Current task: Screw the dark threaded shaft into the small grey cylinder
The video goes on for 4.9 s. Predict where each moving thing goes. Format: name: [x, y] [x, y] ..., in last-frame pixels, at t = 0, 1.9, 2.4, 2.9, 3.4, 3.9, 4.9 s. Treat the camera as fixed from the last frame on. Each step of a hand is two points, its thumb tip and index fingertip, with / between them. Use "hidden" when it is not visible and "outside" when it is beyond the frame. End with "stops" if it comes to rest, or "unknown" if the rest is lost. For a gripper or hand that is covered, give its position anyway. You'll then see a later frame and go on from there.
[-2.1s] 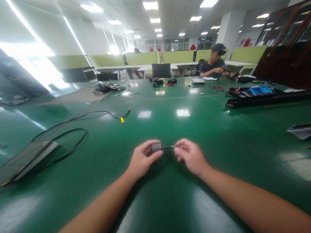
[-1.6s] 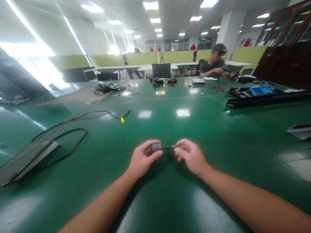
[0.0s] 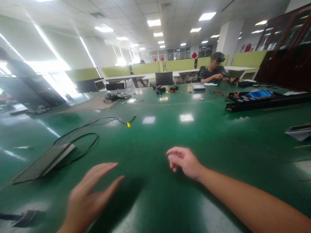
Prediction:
small grey cylinder with dark shaft: [25, 218] [25, 218] [108, 183] [146, 166] [168, 157] [167, 152] [168, 153]
right hand: [168, 155]/[166, 155] [165, 170]/[160, 165] [165, 172]/[159, 166] [169, 162]/[165, 153] [180, 159]/[173, 145] [176, 158]/[172, 150] [174, 158]/[171, 154]

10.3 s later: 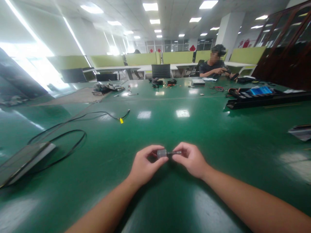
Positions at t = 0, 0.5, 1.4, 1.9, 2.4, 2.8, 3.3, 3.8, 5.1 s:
small grey cylinder with dark shaft: [165, 153] [164, 152] [162, 151] [161, 150] [152, 142] [109, 146] [74, 174] outside outside
left hand: [167, 158]/[164, 150] [166, 157]/[164, 149] [164, 155]/[162, 147] [164, 155]/[161, 147] [153, 142]/[147, 147] [111, 148]/[109, 143] unknown
right hand: [173, 157]/[175, 155] [174, 156]/[175, 154] [175, 154]/[177, 153] [176, 154]/[177, 152] [183, 141]/[182, 149] [175, 150]/[177, 155] [171, 159]/[172, 159] [169, 187]/[163, 179] [168, 187]/[159, 178]

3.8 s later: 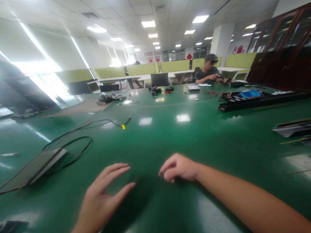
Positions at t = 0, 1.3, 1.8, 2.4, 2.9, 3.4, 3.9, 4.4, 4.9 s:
small grey cylinder with dark shaft: [16, 227] [16, 227] [84, 179] [118, 155] [161, 156] [162, 158] stops
right hand: [163, 179]/[159, 174] [162, 179]/[156, 175] [162, 180]/[156, 175] [164, 171]/[160, 166] [173, 161]/[171, 153] [168, 168]/[166, 159] [168, 166]/[165, 158] stops

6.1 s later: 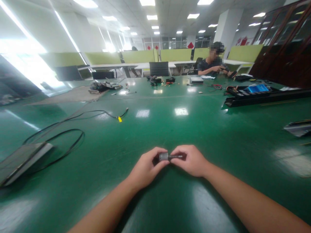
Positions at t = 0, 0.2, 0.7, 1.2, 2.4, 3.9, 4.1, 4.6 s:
small grey cylinder with dark shaft: [166, 157] [165, 156] [165, 156] [165, 155] [163, 153] stops
left hand: [167, 161]/[167, 154] [166, 161]/[167, 154] [166, 160]/[166, 153] [166, 160]/[165, 152] [164, 158]/[164, 151] [163, 156]/[162, 149] stops
right hand: [172, 160]/[170, 159] [172, 160]/[171, 159] [172, 160]/[171, 158] [172, 159]/[171, 157] [174, 156]/[173, 156] stops

